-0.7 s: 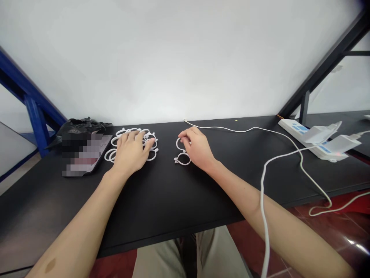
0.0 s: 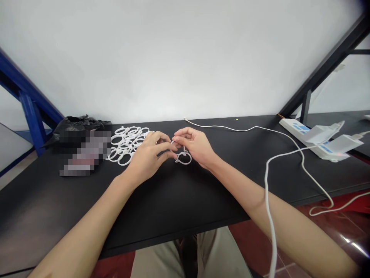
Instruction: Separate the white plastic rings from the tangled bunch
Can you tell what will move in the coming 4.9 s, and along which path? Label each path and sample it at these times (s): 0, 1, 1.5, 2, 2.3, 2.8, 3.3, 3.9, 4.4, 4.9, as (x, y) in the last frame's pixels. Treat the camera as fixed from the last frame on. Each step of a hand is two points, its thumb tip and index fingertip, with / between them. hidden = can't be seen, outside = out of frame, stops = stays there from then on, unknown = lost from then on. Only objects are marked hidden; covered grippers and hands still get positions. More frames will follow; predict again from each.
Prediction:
white plastic ring: (180, 148) (172, 142) hidden hidden hidden hidden hidden hidden hidden hidden
white plastic ring: (184, 158) (184, 158) (182, 156) (179, 154) (177, 153) (176, 147) (172, 143) hidden hidden hidden
white plastic ring: hidden hidden (188, 138) (188, 138) hidden hidden hidden (189, 137) (180, 137) (173, 144)
left hand: (175, 151)/(175, 152) (170, 144)/(169, 147) (135, 140)/(141, 139) (163, 144)/(167, 145) (171, 147)/(171, 149) (177, 151)/(176, 156) (172, 145)/(172, 147) (118, 140)/(116, 148) (166, 145)/(170, 143) (171, 148)/(171, 152)
right hand: (172, 138)/(176, 137) (174, 136)/(172, 134) (176, 158)/(174, 158) (178, 157)/(177, 155) (174, 140)/(175, 143) (175, 134)/(176, 141) (173, 134)/(175, 138) (187, 137)/(187, 135) (181, 142)/(182, 142) (173, 140)/(173, 139)

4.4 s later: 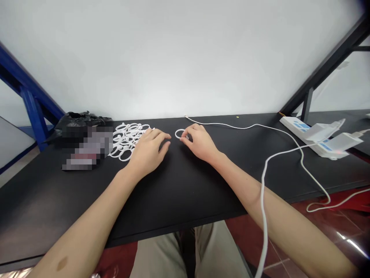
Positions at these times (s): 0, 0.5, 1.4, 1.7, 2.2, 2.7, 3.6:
white plastic ring: (180, 134) (174, 140) hidden hidden hidden hidden hidden
white plastic ring: hidden hidden hidden (177, 140) (169, 139) (170, 141) hidden
left hand: (167, 141)/(170, 140) (171, 144)/(171, 148) (141, 134)/(141, 135) (154, 142)/(148, 131) (167, 142)/(166, 136) (172, 144)/(171, 147) (154, 140)/(151, 146)
right hand: (182, 138)/(182, 138) (174, 136)/(174, 135) (189, 140)/(194, 140) (185, 143)/(177, 141) (180, 143)/(171, 141) (173, 136)/(175, 137) (173, 140)/(174, 142)

